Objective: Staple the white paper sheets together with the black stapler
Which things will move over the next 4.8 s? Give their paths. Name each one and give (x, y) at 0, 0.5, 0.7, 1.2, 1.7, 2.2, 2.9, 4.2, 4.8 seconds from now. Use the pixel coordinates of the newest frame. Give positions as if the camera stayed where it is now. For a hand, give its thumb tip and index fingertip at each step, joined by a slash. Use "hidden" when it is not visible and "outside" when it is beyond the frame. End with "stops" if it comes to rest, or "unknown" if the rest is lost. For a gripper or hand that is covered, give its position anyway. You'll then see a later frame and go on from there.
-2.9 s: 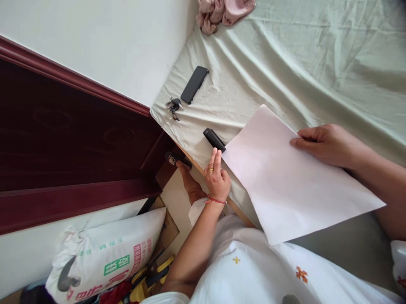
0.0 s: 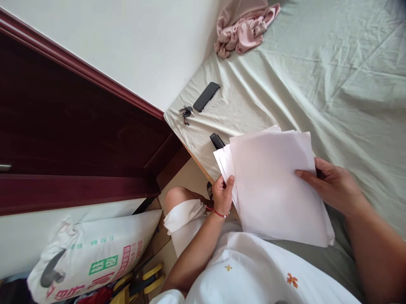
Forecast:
stack of white paper sheets: (274, 184) (277, 181) (276, 183) (276, 179) (275, 178) (276, 181) (277, 179) (279, 176) (277, 181)
left hand: (233, 176)/(234, 175) (224, 174)/(229, 175) (225, 174)/(229, 174) (229, 174)/(230, 168) (229, 174)/(229, 168) (229, 175)/(228, 171) (230, 174)/(228, 170) (235, 179)/(236, 178) unknown

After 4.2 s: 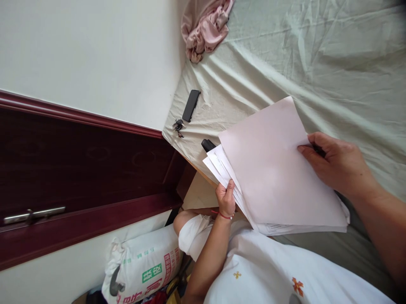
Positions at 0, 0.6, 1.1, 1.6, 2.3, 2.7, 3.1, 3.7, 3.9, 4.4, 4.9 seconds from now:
stack of white paper sheets: (273, 167) (273, 172) (276, 166) (276, 171) (275, 171) (274, 171) (273, 177) (271, 182) (271, 183) (252, 168) (251, 148)
right hand: (302, 150)/(306, 153) (296, 154)/(296, 149) (302, 150)/(299, 143) (299, 152)/(298, 150) (297, 153)/(294, 149) (297, 148)/(294, 147) (296, 151)/(292, 154) (290, 156)/(287, 160) (290, 157)/(287, 161) (286, 157)/(286, 138) (285, 177)/(271, 159)

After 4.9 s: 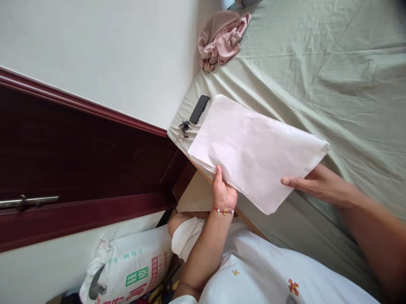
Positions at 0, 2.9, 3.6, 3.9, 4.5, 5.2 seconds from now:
stack of white paper sheets: (254, 152) (254, 172) (258, 168) (259, 191) (276, 191) (277, 184)
left hand: (218, 164)/(221, 158) (223, 186)/(219, 181) (218, 183)/(224, 184) (218, 190)/(221, 198) (231, 178)/(227, 191) (220, 161)/(218, 164)
right hand: (284, 179)/(272, 164) (285, 177)/(283, 177) (301, 151)/(289, 155) (305, 146)/(299, 141) (287, 168)/(288, 178) (290, 160)/(291, 168)

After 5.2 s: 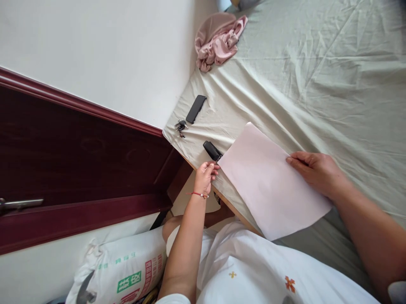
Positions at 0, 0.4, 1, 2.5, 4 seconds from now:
left hand: (217, 161)/(214, 164) (216, 148)/(213, 161) (220, 154)/(214, 165) (228, 168)/(224, 178) (217, 168)/(209, 159)

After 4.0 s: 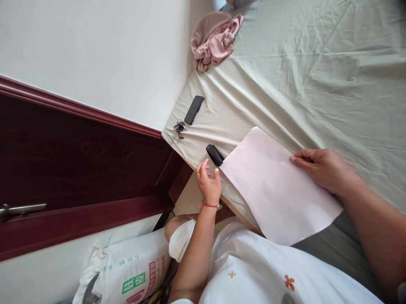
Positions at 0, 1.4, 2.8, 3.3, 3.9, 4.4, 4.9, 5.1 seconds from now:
stack of white paper sheets: (278, 187) (277, 169) (265, 179) (268, 179) (268, 179) (268, 181) stops
left hand: (216, 168)/(209, 159) (218, 171)/(220, 157) (223, 177)/(227, 174) stops
right hand: (289, 158)/(290, 165) (300, 150)/(300, 156) (283, 161)/(292, 169) (284, 160)/(297, 170) (286, 160)/(298, 168) (287, 161)/(295, 168) (284, 163)/(295, 170) (283, 164)/(295, 170)

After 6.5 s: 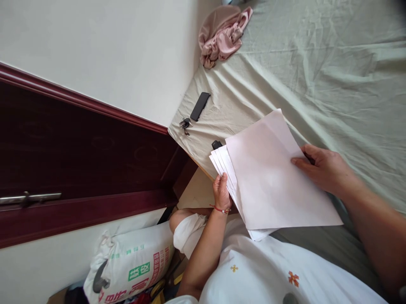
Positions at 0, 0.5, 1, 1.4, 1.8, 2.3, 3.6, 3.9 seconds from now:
stack of white paper sheets: (272, 175) (274, 172) (271, 178) (271, 179) (272, 178) (271, 178) (272, 183) (272, 183)
left hand: (225, 173)/(228, 171) (229, 173)/(229, 169) (229, 174)/(229, 169) (230, 174)/(229, 171) stops
right hand: (294, 161)/(303, 165) (296, 154)/(301, 160) (291, 158)/(296, 164) (292, 157)/(295, 164) (292, 157)/(298, 165) (292, 157)/(298, 166) (295, 158)/(292, 159) (295, 159)/(291, 159)

